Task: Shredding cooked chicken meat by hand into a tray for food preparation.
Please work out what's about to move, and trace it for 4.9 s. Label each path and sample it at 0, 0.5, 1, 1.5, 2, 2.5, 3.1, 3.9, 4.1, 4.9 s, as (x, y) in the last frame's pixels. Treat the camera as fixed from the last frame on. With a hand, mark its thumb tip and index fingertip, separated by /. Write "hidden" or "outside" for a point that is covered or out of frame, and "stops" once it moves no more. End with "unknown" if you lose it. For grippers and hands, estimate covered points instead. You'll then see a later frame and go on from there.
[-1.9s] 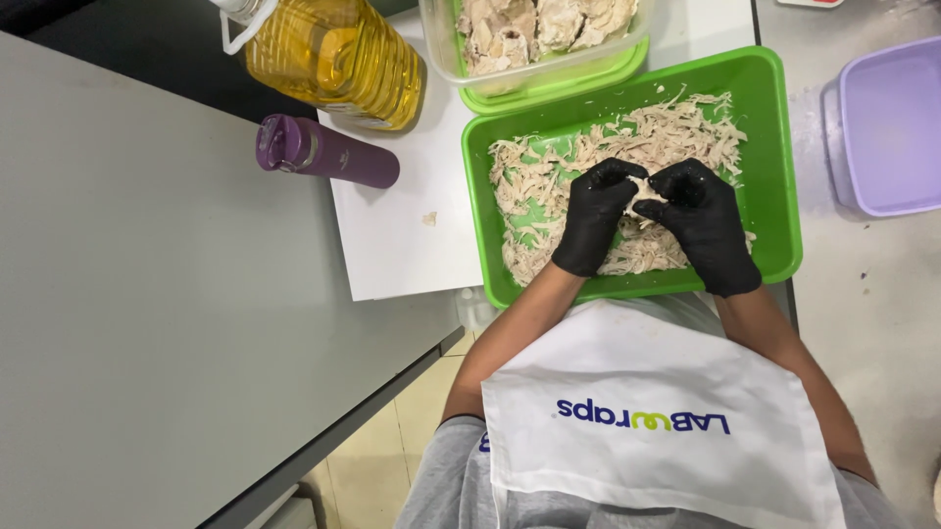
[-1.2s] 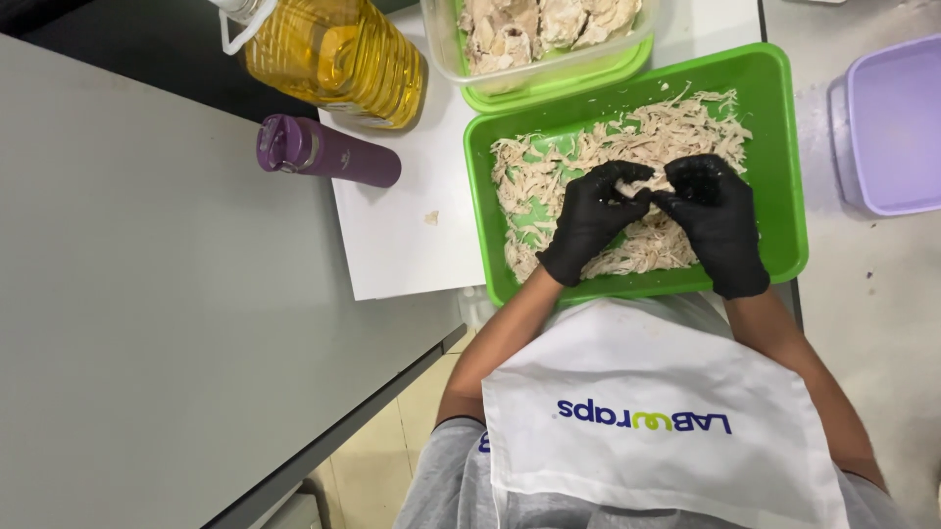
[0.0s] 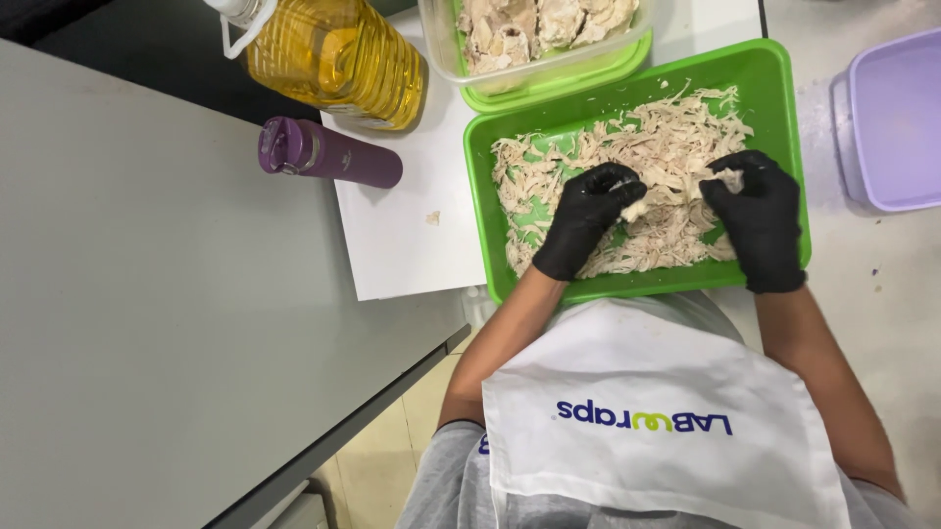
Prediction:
small piece of cooked chicken: (722, 181) (651, 191) (657, 183) (653, 189) (666, 180) (642, 185) (666, 189) (602, 180) (637, 186) hidden
left hand: (641, 191)/(638, 188) (645, 191)/(644, 167) (643, 197)/(641, 166) (632, 195)/(641, 167) (637, 210)/(636, 192) (625, 198)/(625, 182) (642, 203)/(640, 179) (607, 188)/(607, 176) (621, 192)/(617, 176) (592, 173)/(596, 158)
right hand: (704, 190)/(711, 170) (666, 208)/(678, 190) (655, 199)/(664, 178) (660, 189)/(667, 177) (671, 177)/(677, 164) (645, 203)/(649, 196) (660, 205)/(660, 166) (649, 215)/(658, 205) (658, 198)/(664, 186) (648, 198)/(649, 179)

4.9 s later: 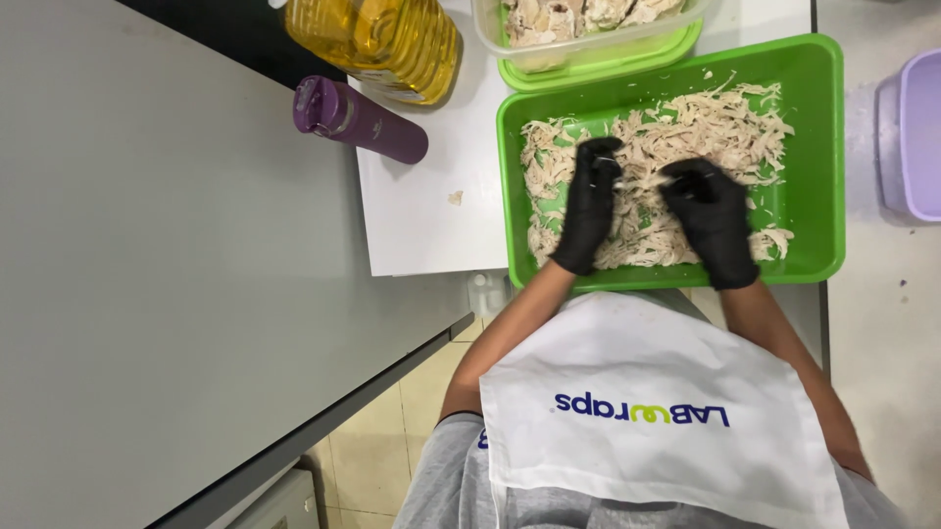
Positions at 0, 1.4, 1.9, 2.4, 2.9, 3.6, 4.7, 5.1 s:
small strip of cooked chicken: hidden hidden hidden hidden hidden (732, 201) (669, 225) (647, 233)
left hand: (609, 164)/(614, 149) (637, 212)/(653, 196) (651, 192)/(667, 183) (623, 194)/(642, 181) (628, 216)/(628, 206) (679, 225)/(701, 201) (658, 233)/(655, 219) (636, 245)/(647, 219)
right hand: (662, 195)/(665, 176) (741, 207)/(737, 187) (677, 207)/(679, 179) (758, 206)/(739, 184) (716, 232)/(722, 220) (731, 216)/(741, 213) (671, 240)/(678, 223) (652, 250)/(658, 230)

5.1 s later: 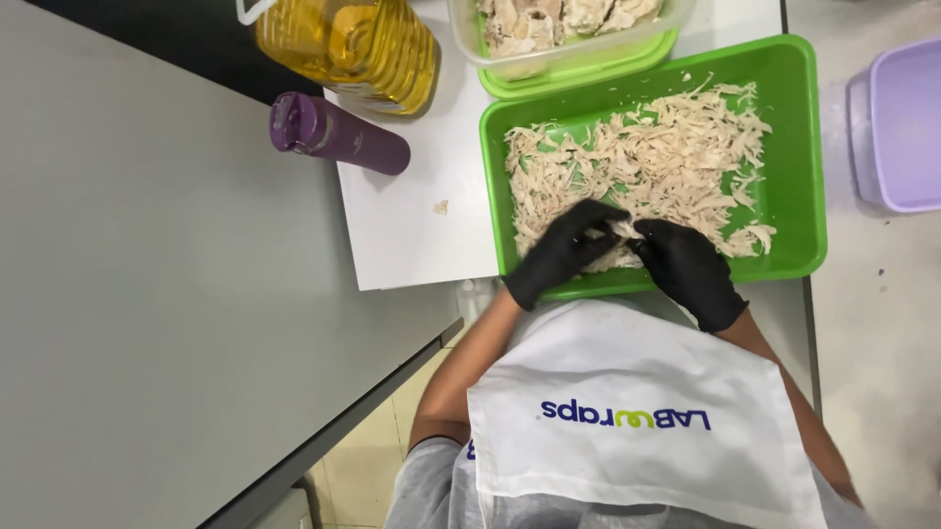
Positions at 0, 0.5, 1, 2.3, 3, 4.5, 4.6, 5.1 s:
large chunk of cooked chicken: hidden hidden hidden hidden (642, 113) (608, 194) (612, 191) (677, 149)
left hand: (615, 242)/(623, 216) (608, 244)/(613, 228) (606, 235)/(603, 224) outside (623, 152)/(624, 68) (594, 140)/(589, 138) (597, 132)/(595, 133) (661, 165)/(644, 144)
right hand: (631, 246)/(636, 225) (633, 245)/(626, 235) (625, 245)/(620, 246) (664, 231)/(641, 197) (659, 159)/(705, 62) (638, 177)/(617, 173) (622, 199)/(614, 175) (707, 130)/(701, 113)

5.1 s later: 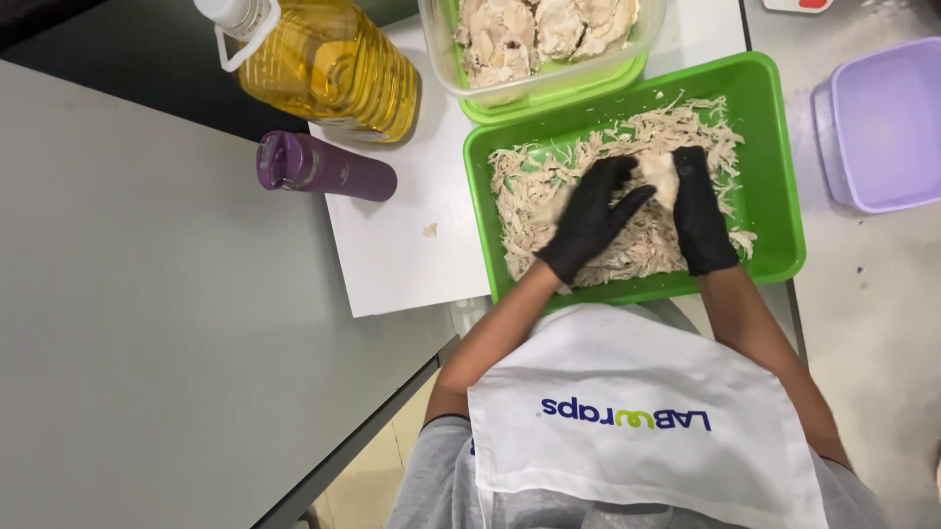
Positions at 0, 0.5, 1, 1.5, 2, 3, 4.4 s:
large chunk of cooked chicken: (660, 178) (633, 175) (647, 174) (598, 162) (623, 173) (615, 170) (624, 179)
left hand: (647, 194)/(629, 175) (631, 176)/(623, 148) (652, 185)/(655, 161) (614, 165)/(612, 152) (648, 182)/(647, 167) (640, 177)/(639, 153) (653, 182)/(650, 163)
right hand: (686, 160)/(680, 144) (642, 182)/(643, 161) (662, 154)/(671, 167) (679, 169)/(678, 176) (664, 184)/(670, 164) (664, 184)/(674, 163) (681, 177)/(690, 163)

